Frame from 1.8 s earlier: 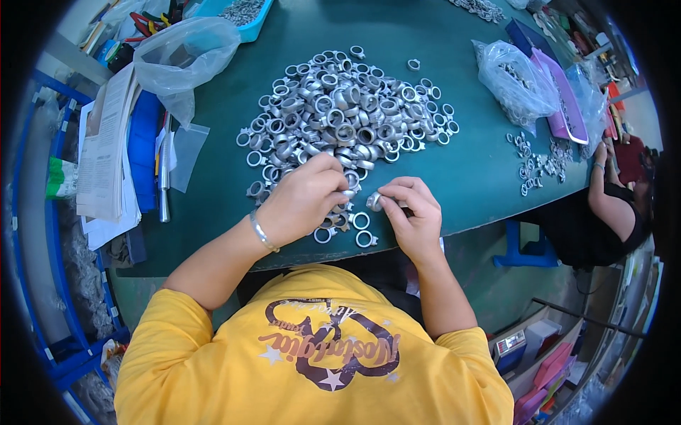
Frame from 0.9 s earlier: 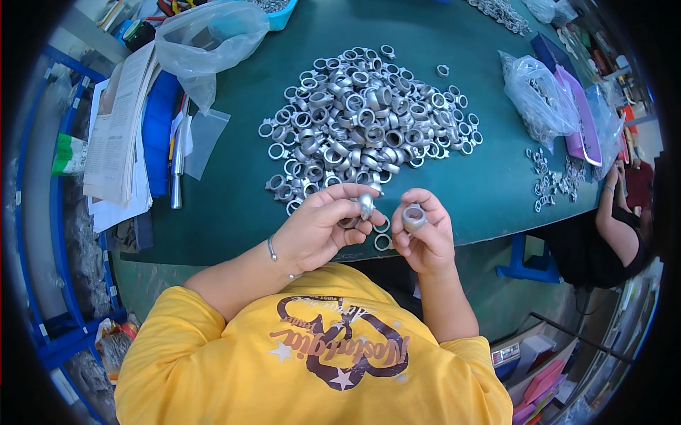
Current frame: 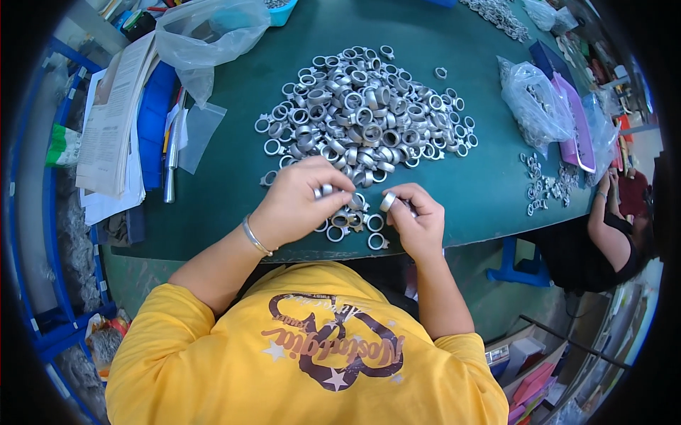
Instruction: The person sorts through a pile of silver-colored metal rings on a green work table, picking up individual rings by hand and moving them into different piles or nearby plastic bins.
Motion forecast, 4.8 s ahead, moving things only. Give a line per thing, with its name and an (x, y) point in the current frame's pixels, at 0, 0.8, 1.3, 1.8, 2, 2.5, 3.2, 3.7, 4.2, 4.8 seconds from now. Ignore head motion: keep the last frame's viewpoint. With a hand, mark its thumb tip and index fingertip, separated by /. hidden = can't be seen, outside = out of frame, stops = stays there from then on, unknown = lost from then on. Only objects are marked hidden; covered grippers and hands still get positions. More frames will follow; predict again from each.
silver metal ring: (394, 206) (407, 225) (411, 230) hidden hidden hidden hidden hidden hidden hidden
silver metal ring: (388, 202) (400, 207) (405, 208) hidden hidden hidden hidden hidden hidden hidden
silver metal ring: hidden hidden (375, 204) (355, 207) (357, 211) (356, 220) (358, 220) (344, 199) hidden hidden
silver metal ring: (375, 222) (375, 222) (375, 222) (377, 218) (395, 197) (383, 218) (402, 215) hidden hidden hidden
silver metal ring: (377, 241) (377, 241) (377, 241) (377, 241) (377, 241) (377, 241) (377, 241) (384, 232) (389, 229) (389, 222)
left hand: (346, 197)/(347, 191) (349, 208)/(358, 196) (357, 208)/(361, 199) (350, 212)/(360, 201) (355, 210)/(364, 200) (358, 214)/(356, 207) (360, 214)/(357, 211) (345, 205)/(354, 193) (349, 225)/(349, 223) (354, 218)/(354, 213)
right hand: (389, 199)/(388, 193) (401, 205)/(390, 195) (408, 211)/(392, 201) (379, 216)/(384, 214) (403, 195)/(406, 189) (383, 215)/(386, 206) (409, 214)/(405, 204) (382, 244)/(393, 226) (379, 242)/(391, 219) (407, 214)/(413, 210)

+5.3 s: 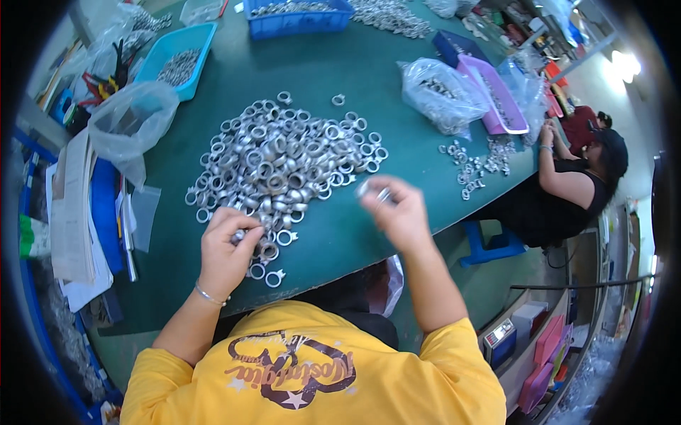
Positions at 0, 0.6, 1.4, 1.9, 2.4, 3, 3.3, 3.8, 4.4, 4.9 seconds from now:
silver metal ring: hidden (277, 227) (287, 250) (298, 257) (297, 261) hidden hidden hidden hidden hidden
silver metal ring: hidden hidden hidden hidden hidden (256, 231) (259, 230) (266, 243) (281, 256) (256, 258)
silver metal ring: hidden hidden hidden (288, 236) (288, 236) (288, 236) (288, 236) (296, 238) (285, 261) (306, 247)
left hand: (256, 232)/(254, 228) (257, 228)/(266, 221) (271, 243)/(276, 236) (280, 254)/(285, 249) (281, 259)/(280, 246) (258, 243)/(257, 235) (256, 243)/(257, 234) (266, 259)/(257, 236) (279, 274)/(275, 247) (258, 258)/(263, 237)
right hand: (362, 197)/(364, 187) (299, 233)/(297, 209) (290, 248)/(288, 240) (296, 250)/(287, 248) (298, 263)/(288, 242) (406, 272)/(394, 277) (397, 268)/(398, 272) (302, 236)/(314, 235) (298, 254)/(308, 255) (311, 254)/(308, 224)

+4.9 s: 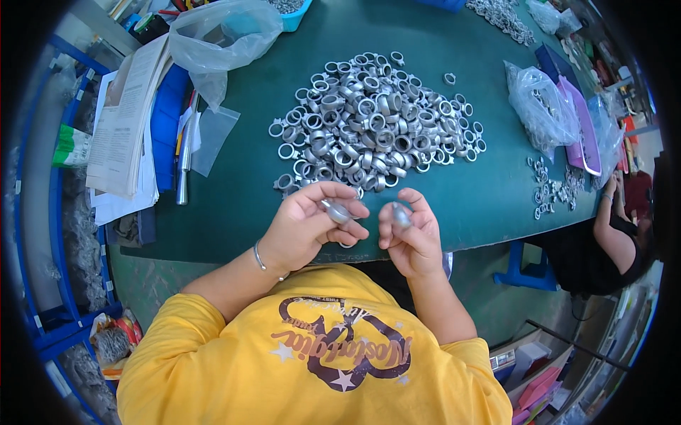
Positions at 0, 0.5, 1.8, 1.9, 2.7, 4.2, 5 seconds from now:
silver metal ring: hidden hidden (354, 201) (354, 202) (335, 210) hidden hidden
silver metal ring: hidden (389, 188) (407, 221) (408, 222) hidden hidden hidden
silver metal ring: hidden hidden (376, 204) (376, 204) (387, 212) (427, 203) hidden
silver metal ring: hidden hidden hidden hidden hidden (358, 214) (316, 193)
silver metal ring: hidden hidden hidden hidden hidden (405, 198) (430, 206)
left hand: (340, 212)/(351, 191) (361, 184)/(352, 181) (349, 194)/(358, 186) (350, 195)/(357, 188) (355, 214)/(347, 202) (354, 212)/(366, 202) (339, 199)/(338, 191)
right hand: (397, 223)/(400, 191) (387, 193)/(397, 189) (406, 216)/(396, 203) (406, 218)/(396, 203) (386, 223)/(391, 217) (405, 195)/(407, 189) (421, 218)/(423, 186)

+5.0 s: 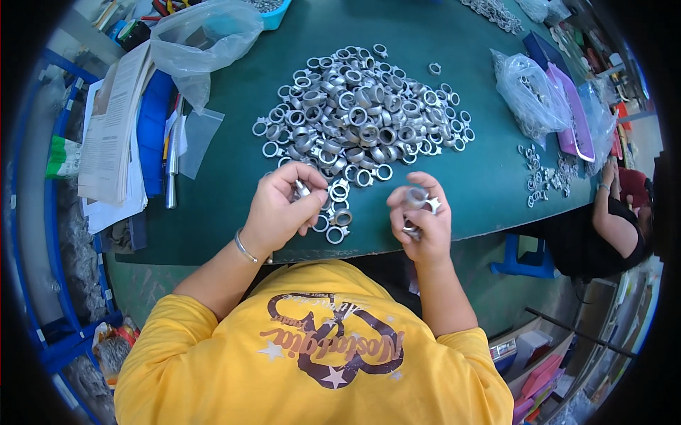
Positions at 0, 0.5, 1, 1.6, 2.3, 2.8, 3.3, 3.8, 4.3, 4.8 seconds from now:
silver metal ring: (364, 177) (365, 179) (397, 196) hidden hidden hidden hidden hidden hidden hidden
silver metal ring: hidden hidden hidden (368, 221) (365, 211) (363, 214) (366, 218) (365, 221) (401, 194) hidden
left hand: (324, 196)/(323, 187) (334, 189)/(330, 187) (333, 190)/(335, 183) (363, 220)/(372, 208) (355, 209)/(363, 201) (354, 212)/(362, 202) (361, 232)/(357, 222) (361, 234)/(356, 226) (354, 229)/(344, 222) (365, 204)/(364, 195)
right hand: (410, 210)/(410, 178) (359, 188)/(368, 184) (398, 192)/(383, 193) (373, 209)/(356, 226) (355, 223)/(372, 212) (355, 225)/(370, 213) (370, 216)/(373, 203) (367, 216)/(369, 207) (407, 193)/(405, 182) (405, 152)/(381, 165)

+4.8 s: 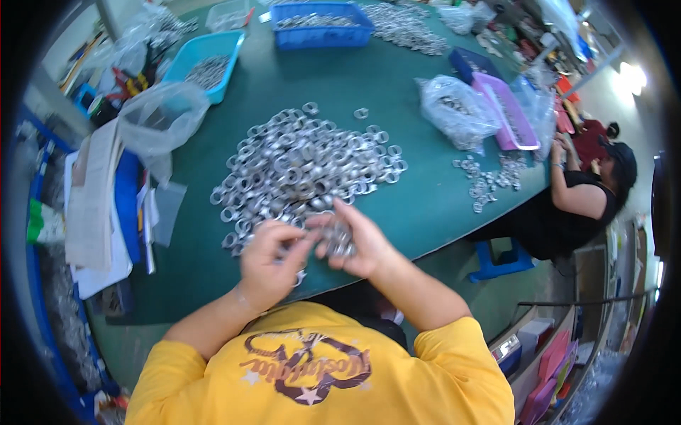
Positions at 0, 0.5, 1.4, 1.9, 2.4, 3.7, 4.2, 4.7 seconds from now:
silver metal ring: hidden hidden (339, 243) (349, 253) (345, 261) (356, 254) (354, 257) hidden
silver metal ring: hidden hidden (308, 235) (323, 240) (321, 256) (287, 254) (288, 257) hidden
silver metal ring: hidden hidden hidden hidden hidden (330, 249) (329, 254) (351, 243)
left hand: (312, 249)/(309, 242) (283, 230)/(279, 224) (300, 244)/(301, 241) (316, 253)/(315, 248) (312, 265)/(310, 245) (314, 258)/(313, 254) (318, 267)/(308, 246) (308, 259)/(319, 248)
right hand: (343, 197)/(324, 213) (408, 277)/(395, 285) (339, 254)/(343, 246) (344, 258)/(352, 250) (342, 258)/(338, 249) (327, 258)/(341, 249) (328, 262)/(336, 253) (352, 239)/(337, 235)

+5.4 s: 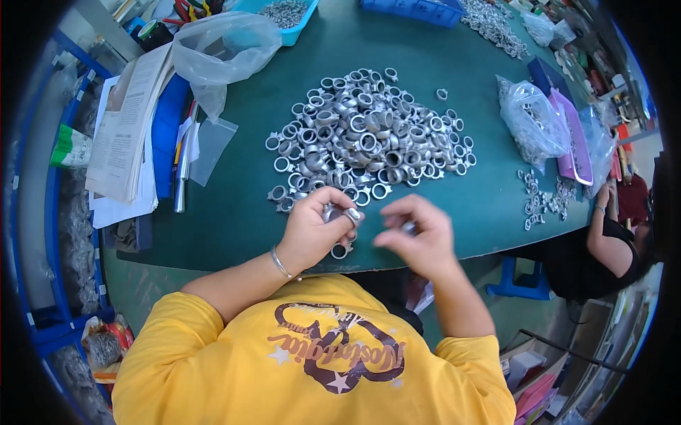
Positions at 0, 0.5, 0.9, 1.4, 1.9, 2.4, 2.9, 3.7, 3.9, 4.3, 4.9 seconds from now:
silver metal ring: (353, 216) (370, 227) (409, 223) hidden hidden hidden hidden hidden hidden hidden hidden
silver metal ring: (380, 191) (380, 191) (380, 191) (385, 215) (384, 237) (430, 220) hidden hidden hidden hidden hidden
silver metal ring: hidden hidden hidden hidden hidden hidden (370, 189) (378, 230) (351, 212) hidden hidden
silver metal ring: hidden hidden hidden hidden hidden hidden hidden (363, 198) (363, 198) (375, 206) (384, 230)
left hand: (355, 218)/(351, 209) (360, 232)/(365, 219) (343, 211)/(343, 204) (364, 217)/(366, 204) (377, 252)/(377, 242) (347, 221)/(345, 219) (346, 202)/(346, 194) (367, 238)/(371, 224) (350, 227)/(345, 216) (333, 198)/(327, 195) (353, 220)/(352, 212)
right hand: (381, 223)/(393, 206) (369, 233)/(375, 221) (411, 226)/(403, 202) (385, 230)/(391, 221) (380, 245)/(385, 240) (428, 228)/(416, 207) (372, 195)/(377, 189) (376, 227)/(386, 216) (379, 220)/(381, 209) (369, 217)/(376, 210) (382, 240)/(389, 236)

